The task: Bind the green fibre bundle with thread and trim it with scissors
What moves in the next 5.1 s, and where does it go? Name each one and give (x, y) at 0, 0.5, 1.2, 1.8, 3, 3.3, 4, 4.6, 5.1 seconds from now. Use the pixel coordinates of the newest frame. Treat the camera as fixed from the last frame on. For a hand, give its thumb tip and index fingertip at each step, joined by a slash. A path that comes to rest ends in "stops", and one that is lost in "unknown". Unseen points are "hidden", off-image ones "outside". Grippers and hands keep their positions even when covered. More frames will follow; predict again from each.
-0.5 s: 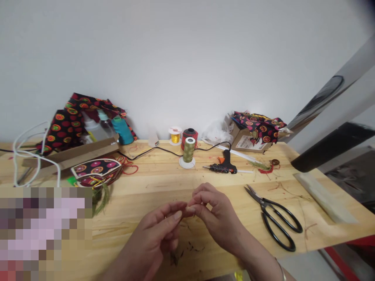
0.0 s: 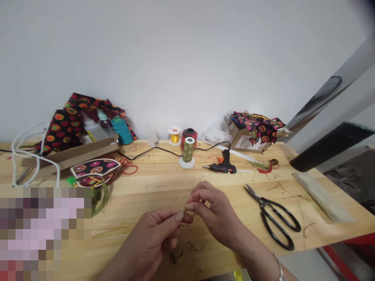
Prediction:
green fibre bundle: (182, 219) (173, 226) (168, 239) (175, 219) (178, 212) (179, 213) (185, 216) (188, 217) (185, 211)
left hand: (186, 211)/(192, 217) (179, 211)/(183, 221) (170, 215)/(172, 228) (178, 203)/(182, 205) (179, 199)/(184, 203) (179, 201)/(184, 204) (191, 209)/(194, 216) (194, 207)/(198, 218) (189, 200)/(192, 199)
right hand: (190, 202)/(188, 209) (196, 211)/(191, 215) (178, 222)/(171, 234) (191, 207)/(187, 219) (189, 217)/(189, 228) (191, 217)/(190, 229) (189, 210)/(186, 206) (192, 202)/(199, 209) (194, 186)/(187, 185)

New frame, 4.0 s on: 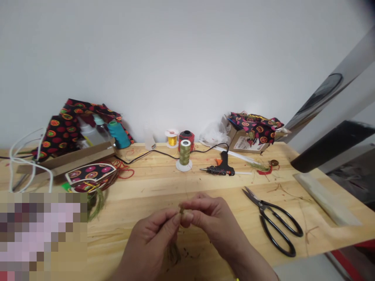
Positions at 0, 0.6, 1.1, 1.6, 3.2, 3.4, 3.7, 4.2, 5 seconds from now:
green fibre bundle: (178, 223) (181, 225) (177, 219) (164, 188) hidden hidden (157, 202) (177, 209) (195, 191)
left hand: (184, 216)/(188, 223) (188, 213)/(192, 226) (182, 206)/(185, 206) unknown
right hand: (182, 217)/(180, 212) (185, 209)/(192, 216) (186, 192)/(179, 191) (160, 183)/(148, 192) (192, 90)/(190, 97) (208, 127)/(207, 139) (166, 205)/(163, 196) (176, 196)/(180, 203) (188, 179)/(192, 187)

